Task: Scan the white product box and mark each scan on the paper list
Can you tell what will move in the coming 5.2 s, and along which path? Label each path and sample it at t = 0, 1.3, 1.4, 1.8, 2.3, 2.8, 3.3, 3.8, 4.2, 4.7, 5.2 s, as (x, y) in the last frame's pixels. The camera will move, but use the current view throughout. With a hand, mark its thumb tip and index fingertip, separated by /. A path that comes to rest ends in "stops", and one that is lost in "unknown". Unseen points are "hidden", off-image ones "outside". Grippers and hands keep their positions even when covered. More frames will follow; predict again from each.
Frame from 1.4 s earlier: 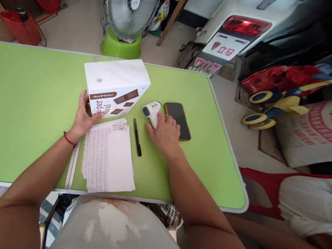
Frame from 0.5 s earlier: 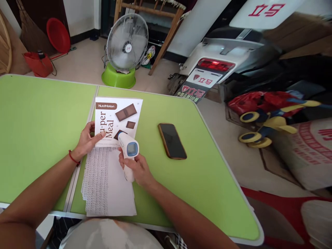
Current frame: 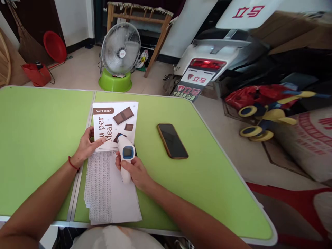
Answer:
white NutriMotion product box: (115, 126) (115, 126) (115, 126) (116, 127) (110, 118) stops
white and blue handheld scanner: (126, 155) (127, 156) (127, 156) (127, 157) (150, 136) (145, 145) stops
black pen: (139, 159) (139, 159) (139, 159) (139, 159) (139, 159) (139, 159) (137, 160) (146, 164) (144, 167) stops
left hand: (107, 138)/(99, 129) (108, 139)/(104, 129) (108, 139)/(104, 129) (108, 138)/(103, 129) (104, 135)/(96, 121) (105, 145)/(98, 142) (116, 172)/(118, 154) (118, 172)/(120, 155) (118, 168)/(120, 155) stops
right hand: (119, 162)/(119, 162) (119, 161)/(119, 162) (119, 162)/(119, 161) (121, 161)/(122, 161) (146, 143)/(151, 138) (138, 151)/(142, 146) (137, 154)/(136, 144) (123, 163)/(121, 161) (122, 161)/(123, 165) stops

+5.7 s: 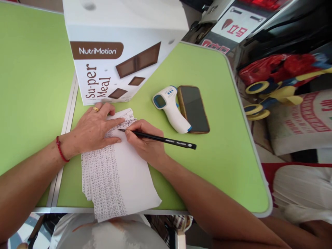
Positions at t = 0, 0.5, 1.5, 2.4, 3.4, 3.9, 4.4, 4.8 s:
white NutriMotion product box: (122, 47) (122, 47) (122, 47) (122, 47) (111, 50) (114, 56) (120, 74) (120, 73)
white and blue handheld scanner: (171, 107) (171, 107) (171, 107) (171, 107) (162, 101) (152, 112) (137, 129) (136, 131)
black pen: (158, 138) (159, 138) (160, 138) (157, 142) (138, 137) stops
left hand: (119, 137)/(123, 122) (118, 137)/(123, 122) (118, 137)/(123, 122) (118, 137)/(123, 120) (100, 92)/(84, 66) (97, 86)/(85, 79) (103, 93)/(88, 83) (104, 95)/(94, 84)
right hand: (128, 132)/(129, 137) (128, 131)/(130, 136) (130, 131)/(131, 136) (141, 123)/(133, 119) (157, 113)/(157, 103) unknown

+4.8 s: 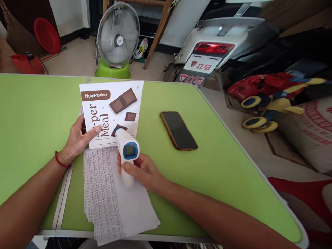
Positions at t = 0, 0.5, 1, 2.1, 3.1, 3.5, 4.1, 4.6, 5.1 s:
white NutriMotion product box: (112, 113) (112, 113) (112, 113) (107, 96) stops
white and blue handheld scanner: (128, 153) (128, 152) (127, 153) (150, 129) (153, 134) stops
black pen: (136, 159) (136, 159) (136, 159) (136, 159) (156, 159) (162, 155) (155, 156) stops
right hand: (122, 164)/(117, 157) (123, 165)/(116, 157) (122, 166)/(118, 159) (142, 140)/(147, 135) (141, 151)/(145, 144) (131, 153)/(130, 150) (129, 153)/(130, 155) stops

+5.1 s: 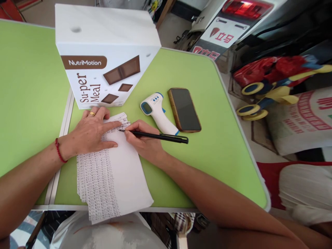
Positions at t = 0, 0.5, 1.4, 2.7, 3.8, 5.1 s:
white NutriMotion product box: (105, 56) (105, 56) (105, 56) (105, 56) (102, 61) (111, 82)
white and blue handheld scanner: (157, 111) (157, 111) (157, 111) (157, 111) (151, 106) (131, 130)
black pen: (154, 136) (154, 135) (157, 135) (159, 141) (141, 162) (141, 162)
left hand: (114, 143)/(121, 125) (115, 143)/(121, 125) (115, 143)/(121, 125) (112, 142)/(119, 125) (99, 98)/(75, 66) (99, 96)/(90, 87)
right hand: (127, 133)/(127, 135) (127, 133)/(128, 136) (128, 132)/(129, 135) (134, 126)/(130, 126) (148, 118)/(149, 104) (120, 146)/(116, 135)

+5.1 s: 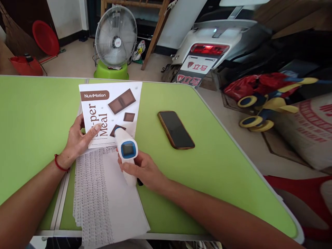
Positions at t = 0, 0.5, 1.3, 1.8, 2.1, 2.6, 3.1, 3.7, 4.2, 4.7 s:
white NutriMotion product box: (110, 114) (111, 114) (110, 115) (111, 115) (95, 101) (98, 101) stops
white and blue handheld scanner: (127, 151) (127, 152) (127, 152) (130, 150) (143, 130) (145, 129) (149, 134) stops
black pen: (140, 181) (140, 181) (140, 181) (140, 181) (140, 181) (140, 181) (140, 158) (151, 157) (148, 156) (146, 157)
left hand: (101, 125)/(94, 118) (101, 125)/(94, 118) (101, 126)/(93, 118) (101, 125)/(93, 117) (92, 119)/(81, 108) (93, 122)/(78, 108) (118, 157)/(117, 155) (119, 165)/(122, 148) stops
right hand: (121, 166)/(118, 157) (122, 165)/(119, 159) (121, 165)/(117, 158) (126, 161)/(123, 155) (139, 136)/(141, 128) (144, 136)/(149, 126) (139, 149)/(132, 142) (142, 145)/(131, 146) (130, 152)/(132, 155) (128, 153)/(130, 156)

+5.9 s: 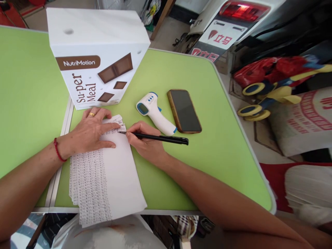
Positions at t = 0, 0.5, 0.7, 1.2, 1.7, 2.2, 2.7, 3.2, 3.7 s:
black pen: (153, 137) (153, 139) (154, 138) (153, 137) (155, 137) (155, 137) (155, 137) (140, 141) (130, 140)
left hand: (115, 145)/(120, 128) (115, 144)/(120, 128) (114, 145)/(120, 128) (115, 144)/(120, 128) (115, 144)/(120, 128) (115, 144)/(120, 128) (114, 145)/(120, 128) (113, 145)/(119, 128) (113, 136)/(115, 125)
right hand: (128, 133)/(130, 137) (127, 135)/(130, 139) (128, 134)/(129, 137) (129, 133)/(130, 137) (130, 132)/(130, 136) (129, 133)/(131, 136) (129, 134)/(131, 137) (133, 129)/(124, 127) (129, 131)/(119, 131)

